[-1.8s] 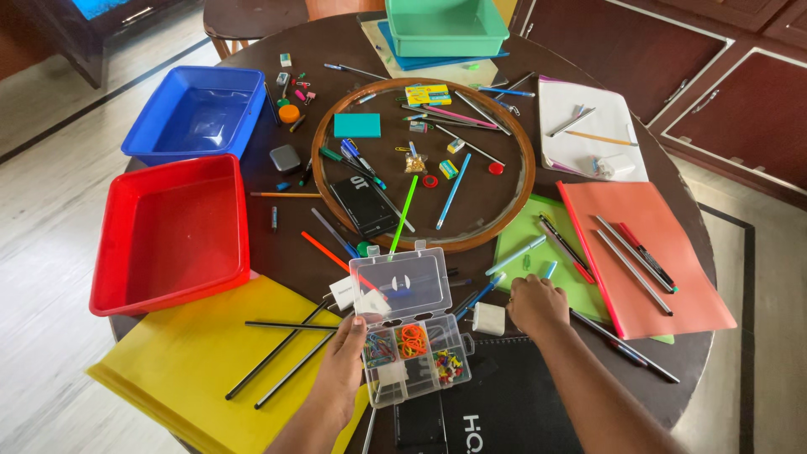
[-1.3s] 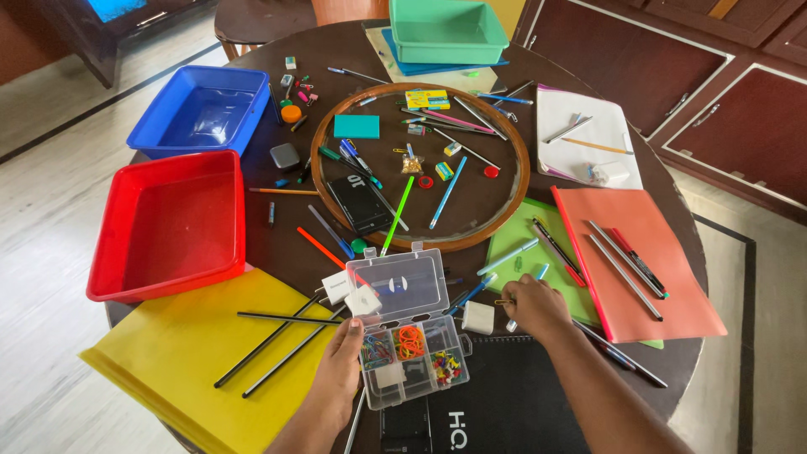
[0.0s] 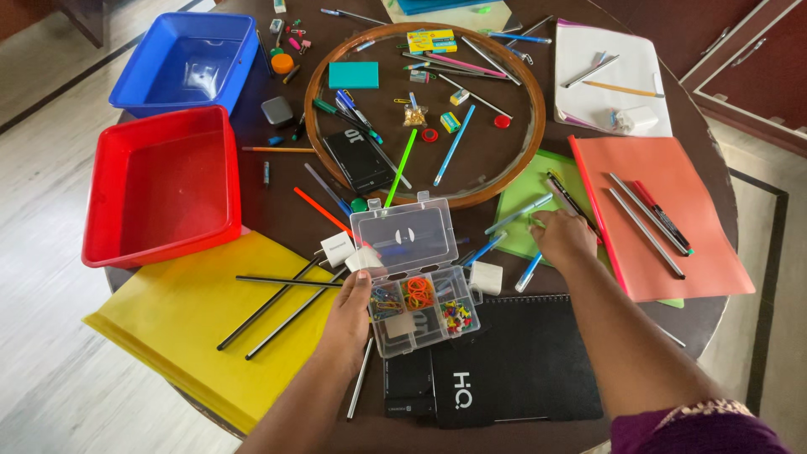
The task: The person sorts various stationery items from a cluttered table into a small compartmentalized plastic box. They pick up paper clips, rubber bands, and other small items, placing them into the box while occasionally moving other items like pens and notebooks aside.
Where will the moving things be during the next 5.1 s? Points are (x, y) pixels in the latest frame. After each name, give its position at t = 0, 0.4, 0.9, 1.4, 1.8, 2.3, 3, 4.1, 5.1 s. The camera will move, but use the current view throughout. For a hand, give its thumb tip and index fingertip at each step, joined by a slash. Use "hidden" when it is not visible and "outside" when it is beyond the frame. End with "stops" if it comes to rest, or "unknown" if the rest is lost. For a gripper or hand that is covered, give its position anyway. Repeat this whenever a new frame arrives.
clear plastic compartment box: (414, 275) (398, 270) (393, 259) (400, 265) (382, 279) (368, 274) (440, 261) (436, 260) (257, 314)
left hand: (362, 273)/(380, 270) (346, 271)/(369, 270) (341, 263)/(366, 263) (351, 269)/(374, 268) (324, 271)/(350, 271) (308, 261)/(323, 266) (388, 246)/(407, 251) (385, 262)/(396, 258) (170, 337)/(198, 316)
right hand: (530, 229)/(534, 218) (529, 223)/(532, 219) (471, 245)/(469, 238) (387, 301)/(383, 289) (440, 259)/(460, 234) (416, 286)/(413, 279) (545, 254)/(542, 246) (450, 250)/(444, 241) (320, 296)/(314, 294)

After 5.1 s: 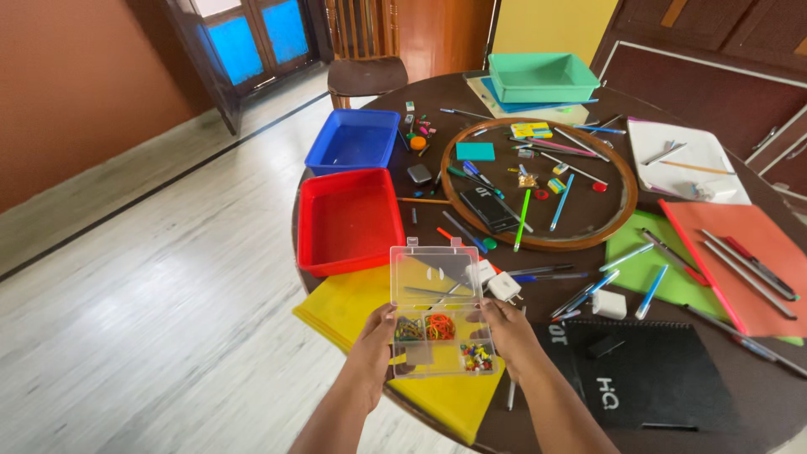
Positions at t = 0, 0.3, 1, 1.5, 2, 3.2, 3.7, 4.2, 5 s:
clear plastic compartment box: (439, 311) (401, 300) (356, 207) (333, 159) (349, 117) (429, 72) (460, 83) (477, 94) (469, 92)
left hand: (389, 317)/(399, 307) (350, 306)/(355, 292) (315, 204)/(320, 198) (299, 146)/(311, 143) (323, 102)/(333, 112) (422, 60)/(427, 66) (459, 69)/(462, 78) (487, 82)/(487, 90) (479, 81)/(480, 90)
right hand: (483, 303)/(472, 306) (447, 295)/(436, 297) (393, 207)/(390, 212) (359, 167)/(362, 172) (370, 120)/(375, 128) (427, 121)/(434, 120) (428, 125)/(431, 127) (436, 126)/(437, 131) (455, 87)/(461, 93)

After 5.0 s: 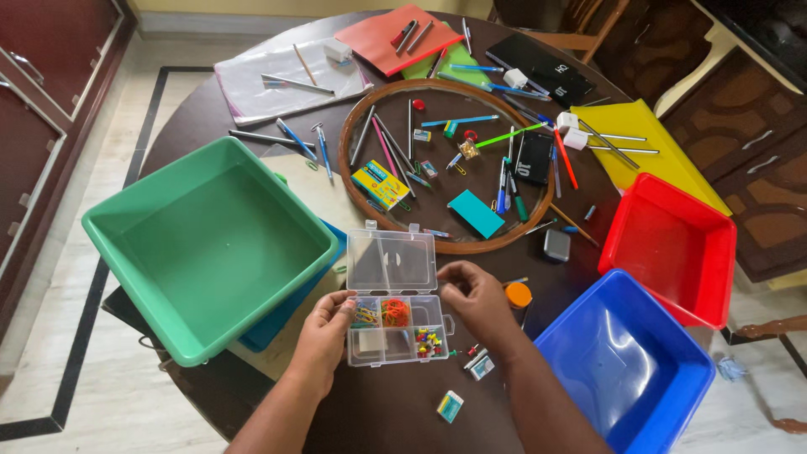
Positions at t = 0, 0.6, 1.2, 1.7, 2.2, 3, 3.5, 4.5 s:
clear plastic compartment box: (393, 296) (328, 230) (312, 219) (295, 220) (295, 222) (257, 207) (265, 219) (290, 239)
dark green paper clip: (403, 207) (403, 207) (387, 204) (373, 202) (372, 203) hidden hidden hidden
left hand: (351, 304)/(358, 298) (280, 243)/(290, 238) (265, 228)/(276, 225) (246, 231)/(259, 228) (246, 233)/(259, 230) (213, 227)/(220, 220) (221, 235)/(234, 228) (241, 255)/(254, 249)
right hand: (444, 291)/(440, 279) (431, 227)/(430, 220) (370, 196)/(372, 192) (380, 208)/(376, 197) (374, 205)/(379, 201) (396, 236)/(397, 230) (354, 260)/(355, 252) (375, 246)/(376, 240)

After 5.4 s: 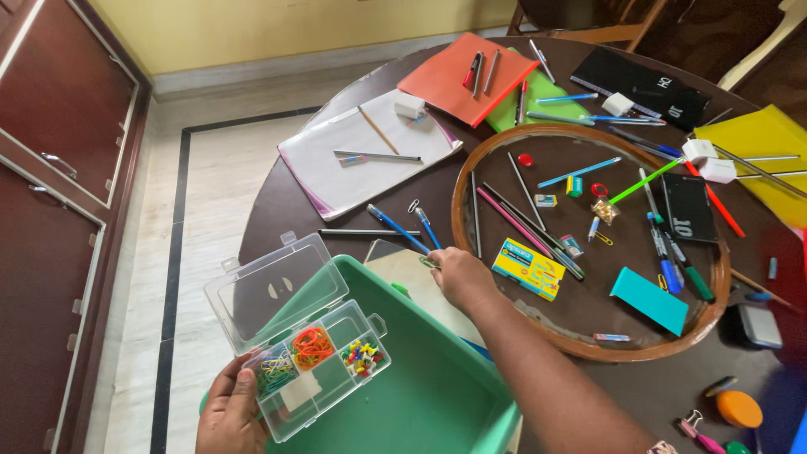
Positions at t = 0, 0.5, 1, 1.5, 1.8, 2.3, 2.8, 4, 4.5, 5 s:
clear plastic compartment box: (296, 330) (319, 328) (321, 329) (325, 330) (316, 331) (317, 333) (321, 327) (364, 326) (521, 361) (599, 413)
light green cap: (400, 289) (400, 289) hidden hidden hidden (427, 279) (366, 326) (419, 329) (576, 375) (654, 432)
pink cap: (709, 444) (709, 444) (709, 444) (709, 444) (709, 444) (709, 444) (709, 444) hidden (705, 438) (641, 431)
left hand: (244, 370)/(256, 352) (262, 359)/(276, 343) (266, 358)/(280, 342) (270, 359)/(286, 345) (261, 363)/(276, 348) (263, 362)/(280, 347) (265, 359)/(282, 345) (312, 360)/(327, 343) (469, 392)/(476, 375) (547, 439)/(548, 419)
right hand: (433, 272)/(429, 258) (430, 277)/(429, 262) (425, 269)/(429, 266) (378, 286)/(377, 277) (414, 306)/(398, 284) (414, 285)/(423, 269) (405, 277)/(411, 270) (649, 376)/(652, 362) (703, 452)/(703, 433) outside/(736, 426)

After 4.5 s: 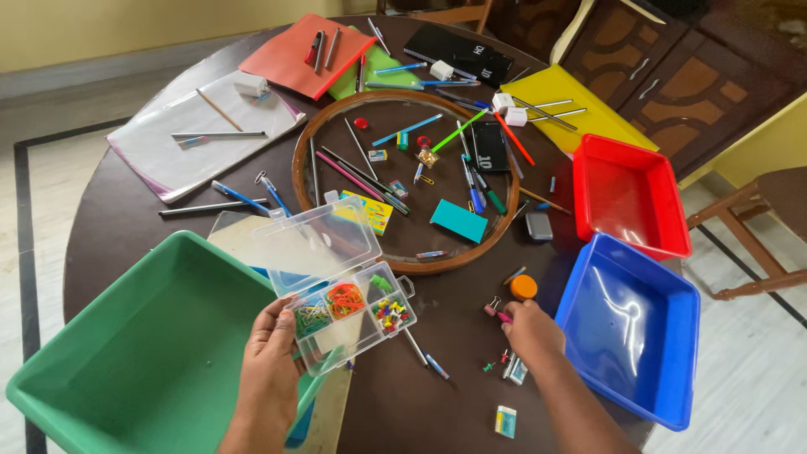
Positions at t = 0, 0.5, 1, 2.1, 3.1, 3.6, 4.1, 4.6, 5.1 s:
clear plastic compartment box: (333, 280) (408, 310) (411, 313) (424, 304) (415, 315) (413, 346) (388, 412) (390, 405) (394, 397)
light green cap: (381, 282) (450, 315) (450, 314) (462, 303) (452, 314) (456, 347) hidden hidden hidden
pink cap: (504, 317) (444, 318) (452, 311) (463, 290) (453, 304) (453, 338) (422, 401) (420, 392) (427, 383)
blue cap: (542, 207) (542, 207) (542, 207) (541, 205) (509, 294) (452, 343) (425, 411) (424, 401) (432, 392)
left hand: (286, 312)/(297, 300) (365, 339)/(371, 325) (373, 343)/(377, 331) (387, 333)/(392, 320) (377, 344)/(380, 331) (375, 378)/(379, 363) (344, 449)/(348, 430) (360, 453)/(351, 429) (369, 444)/(360, 424)
right hand: (504, 327)/(506, 315) (483, 306)/(484, 288) (592, 275)/(590, 266) (552, 208)/(541, 200) (505, 302)/(509, 288) (495, 324)/(493, 310) (508, 363)/(502, 351) (452, 377)/(450, 368) (502, 312)/(499, 304)

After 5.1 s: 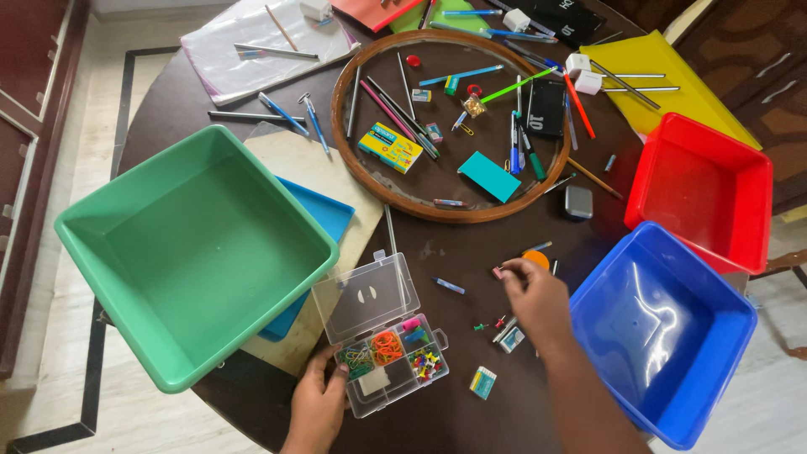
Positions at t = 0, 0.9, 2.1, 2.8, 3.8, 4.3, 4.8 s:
clear plastic compartment box: (380, 333) (399, 307) stops
pink cap: (411, 324) (427, 301) stops
blue cap: (415, 335) (430, 312) stops
green push pin: (479, 327) (463, 311) hidden hidden hidden hidden hidden
left hand: (345, 366)/(342, 348) (355, 338)/(358, 320) stops
right hand: (508, 276)/(509, 269) (473, 321)/(475, 314) (464, 330)/(463, 315) (515, 309)/(518, 299) (460, 330)/(456, 318) (479, 320)/(478, 308) (557, 280)/(555, 272)

